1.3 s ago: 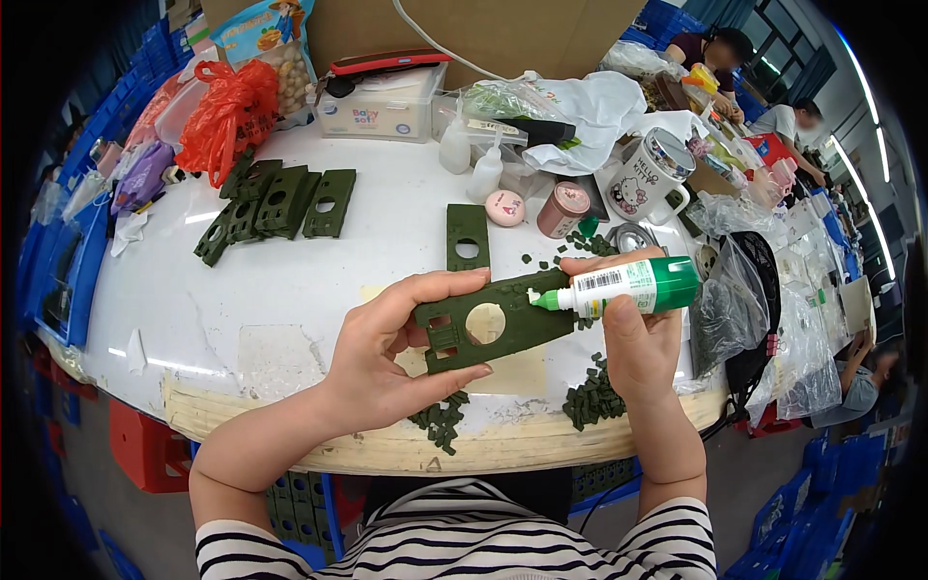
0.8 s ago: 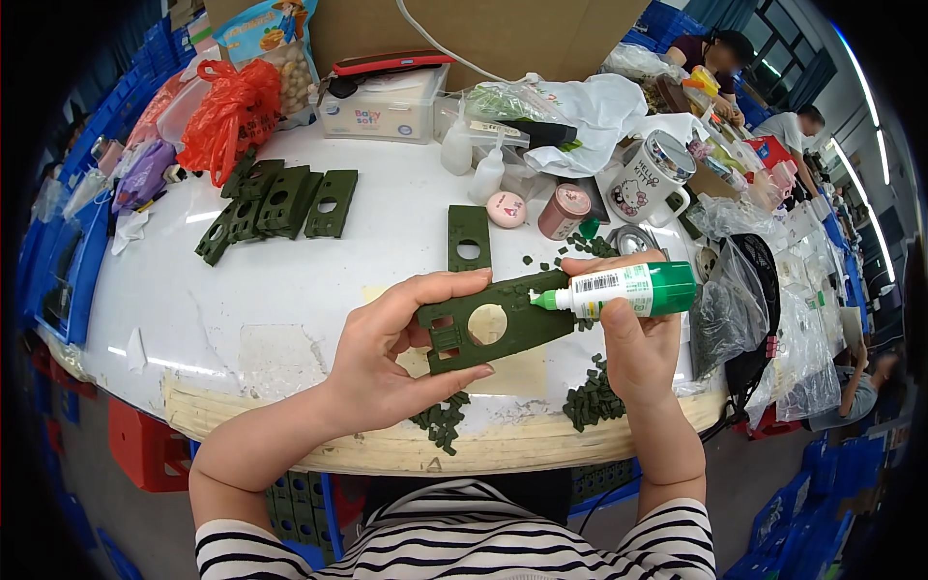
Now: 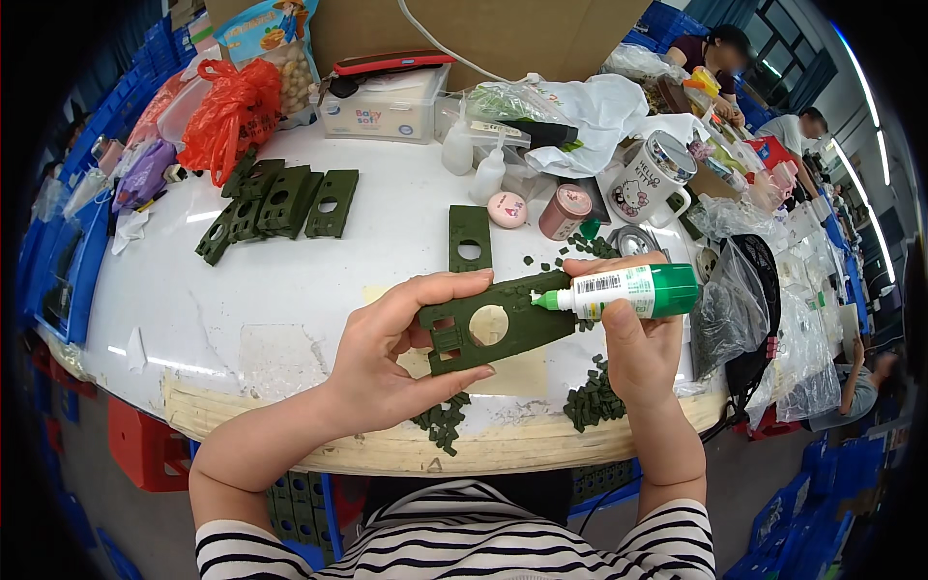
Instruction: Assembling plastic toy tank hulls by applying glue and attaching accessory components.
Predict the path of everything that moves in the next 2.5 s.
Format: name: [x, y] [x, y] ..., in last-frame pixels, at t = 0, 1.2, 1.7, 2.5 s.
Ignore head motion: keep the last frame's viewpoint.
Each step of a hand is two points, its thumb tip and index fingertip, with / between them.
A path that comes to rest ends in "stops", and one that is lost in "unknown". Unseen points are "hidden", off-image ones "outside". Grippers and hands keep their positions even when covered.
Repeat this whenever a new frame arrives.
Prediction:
green plastic tank hull: [503, 322] [502, 402] [501, 402] hidden
white and green glue bottle: [624, 293] [605, 327] [588, 332] [587, 333]
left hand: [477, 376]/[481, 279] [488, 371]/[517, 316] [491, 374]/[518, 321] unknown
right hand: [602, 306]/[607, 268] [589, 358]/[579, 298] [553, 365]/[565, 305] [553, 365]/[562, 308]

